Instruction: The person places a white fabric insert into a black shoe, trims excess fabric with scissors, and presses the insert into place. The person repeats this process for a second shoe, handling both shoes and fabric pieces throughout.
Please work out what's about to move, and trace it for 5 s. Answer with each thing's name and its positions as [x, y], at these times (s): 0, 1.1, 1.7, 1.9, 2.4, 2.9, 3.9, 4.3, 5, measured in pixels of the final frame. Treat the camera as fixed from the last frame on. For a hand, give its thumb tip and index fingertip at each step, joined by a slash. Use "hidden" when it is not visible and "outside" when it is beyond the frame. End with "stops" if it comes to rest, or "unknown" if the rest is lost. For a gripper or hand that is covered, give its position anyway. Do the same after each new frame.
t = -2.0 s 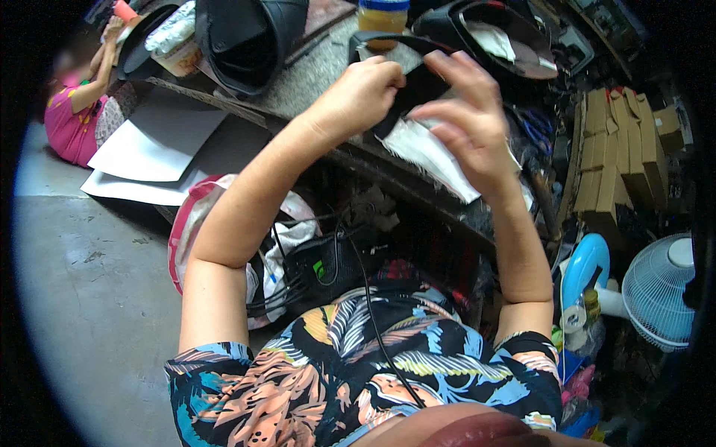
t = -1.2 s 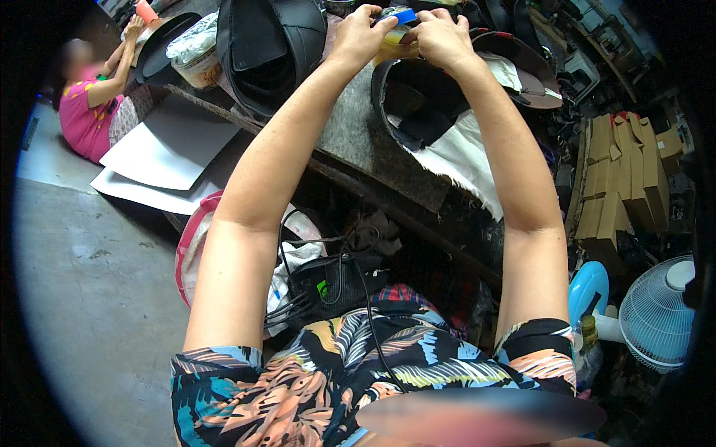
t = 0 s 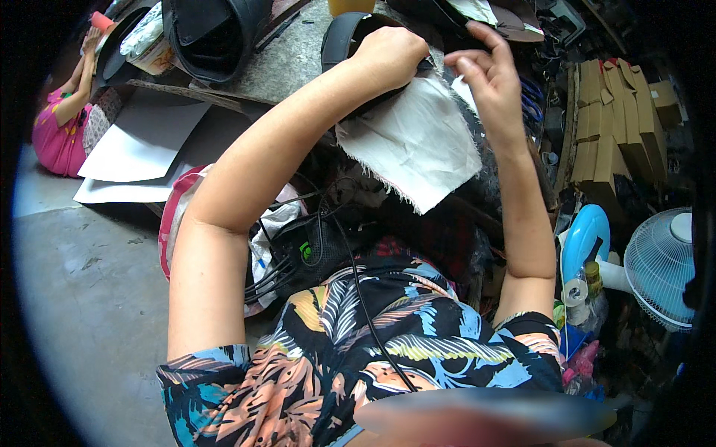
black shoe upper with white fabric lining: [386, 95] [384, 88] [387, 86] [386, 87] [380, 84] [335, 64] [284, 50] stops
black shoe upper with white fabric lining: [481, 13] [481, 13] [481, 13] [481, 13] [481, 13] [481, 13] [470, 2] [458, 7] [413, 69]
left hand: [413, 67]/[412, 57] [400, 44]/[405, 43] [401, 48]/[406, 45] [402, 50]/[406, 48] [398, 46]/[404, 38] [267, 33]/outside [250, 11]/outside [352, 88]/[350, 23] [394, 92]/[413, 70]
right hand: [454, 62]/[460, 33] [411, 98]/[406, 81] [410, 92]/[416, 63] [417, 91]/[415, 67] [435, 95]/[450, 44] [396, 73]/[406, 24] [502, 28]/outside [470, 63]/[455, 16] [422, 67]/[409, 44]

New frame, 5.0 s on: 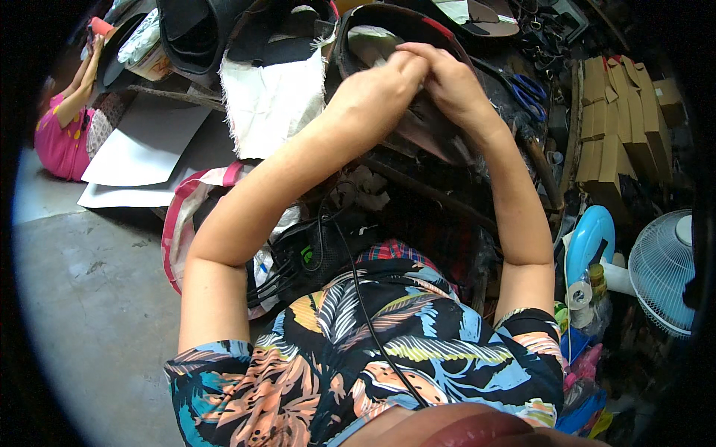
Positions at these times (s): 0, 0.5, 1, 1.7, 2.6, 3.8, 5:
black shoe upper with white fabric lining: [408, 73] [410, 89] [404, 88] [424, 112] [421, 104] [430, 104] [434, 97]
left hand: [393, 95]/[411, 72] [400, 88]/[401, 79] [386, 71]/[392, 54] [415, 104]/[434, 85] [402, 105]/[399, 96] [399, 107]/[414, 92] [424, 93]/[422, 78]
right hand: [421, 69]/[407, 46] [420, 73]/[424, 41] [468, 104]/[458, 79] [480, 200]/[479, 196] [451, 111]/[442, 97] [456, 107]/[450, 91] [456, 92]/[459, 73]

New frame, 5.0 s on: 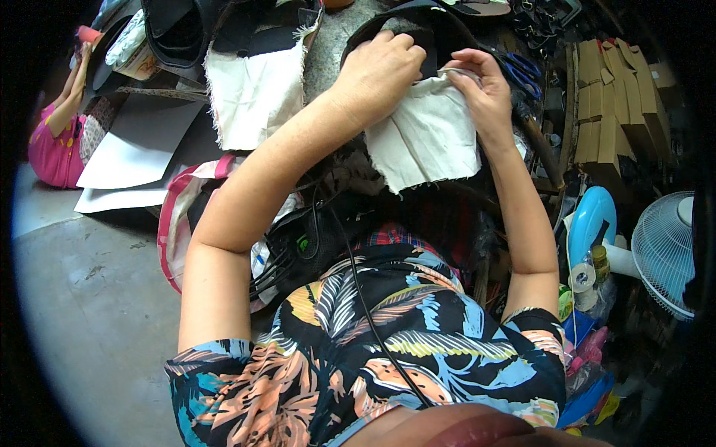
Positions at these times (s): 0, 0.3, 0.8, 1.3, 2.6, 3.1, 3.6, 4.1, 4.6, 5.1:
black shoe upper with white fabric lining: [425, 74] [406, 64] [401, 65] [399, 68] [399, 62] [402, 66] [405, 71] [406, 64] [401, 67] [399, 67]
left hand: [416, 73]/[414, 58] [405, 68]/[402, 43] [415, 125]/[394, 45] [416, 123]/[396, 44] [410, 94]/[416, 58] [409, 64]/[406, 63] [414, 80]/[414, 71] [410, 77]/[424, 49] [416, 71]/[412, 48] [407, 66]/[411, 52]
right hand: [450, 72]/[452, 52] [432, 60]/[430, 36] [453, 54]/[445, 62] [438, 81]/[432, 84] [443, 100]/[441, 93] [438, 73]/[435, 69] [433, 71]/[433, 67] [445, 61]/[443, 63] [433, 98]/[421, 90] [421, 78]/[421, 79]

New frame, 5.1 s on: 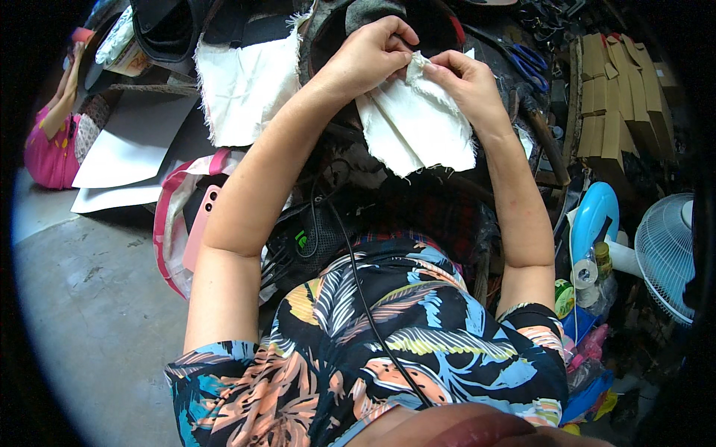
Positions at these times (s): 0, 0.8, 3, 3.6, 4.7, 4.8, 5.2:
left hand: [410, 55]/[414, 40] [414, 53]/[411, 62] [409, 77]/[425, 53] [427, 60]/[415, 49] [417, 46]/[414, 42] [417, 48]/[414, 45] [426, 54]/[429, 39]
right hand: [424, 68]/[424, 68] [429, 63]/[427, 69] [465, 69]/[474, 39] [435, 45]/[445, 18] [422, 53]/[426, 44] [422, 54]/[425, 45] [432, 54]/[433, 45]

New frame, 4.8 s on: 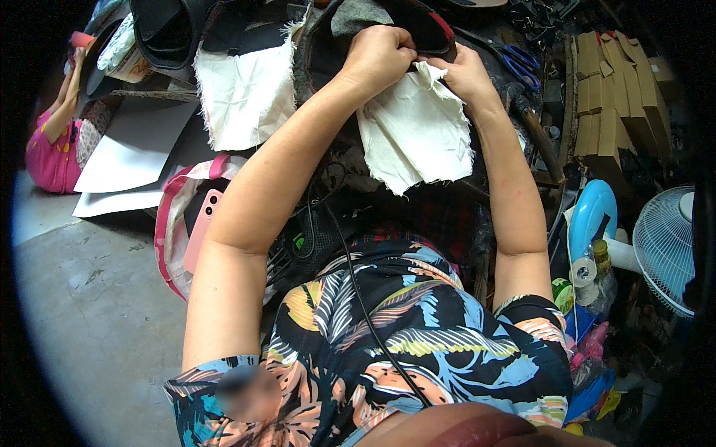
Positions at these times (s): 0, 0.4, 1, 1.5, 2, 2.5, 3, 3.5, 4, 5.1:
left hand: [410, 53]/[408, 49] [419, 58]/[422, 43] [420, 41]/[420, 33] [428, 57]/[425, 43] [424, 51]/[418, 42] [422, 59]/[417, 49] stops
right hand: [416, 58]/[418, 49] [425, 58]/[426, 49] [434, 59]/[431, 54] [434, 60]/[430, 53] [431, 60]/[428, 52] [427, 65]/[425, 50] [429, 62]/[429, 50] [427, 64]/[425, 58] [423, 64]/[423, 57] [466, 60]/[463, 56]

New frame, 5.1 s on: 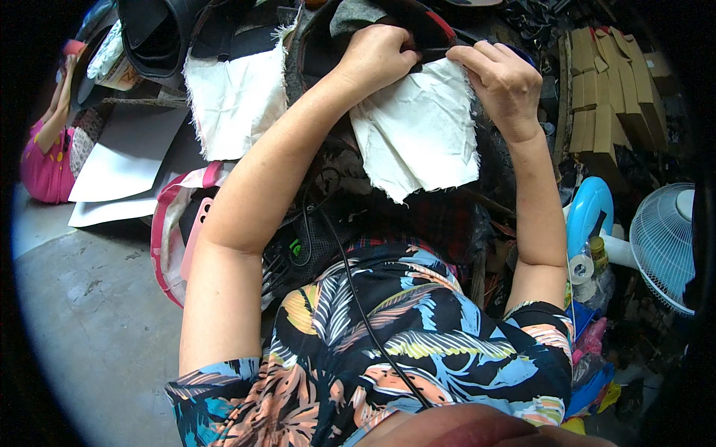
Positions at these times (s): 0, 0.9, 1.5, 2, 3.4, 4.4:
black shoe upper with white fabric lining: [397, 63] [399, 65] [402, 65] [404, 64] [406, 75] [408, 65]
left hand: [414, 57]/[408, 49] [417, 53]/[410, 46] [424, 62]/[412, 52] [428, 71]/[426, 58] [414, 85]/[424, 79] [376, 58]/[390, 39]
right hand: [460, 60]/[458, 56] [451, 70]/[456, 67] [452, 62]/[461, 65] [451, 61]/[454, 49] [480, 63]/[477, 54] [459, 54]/[461, 20]

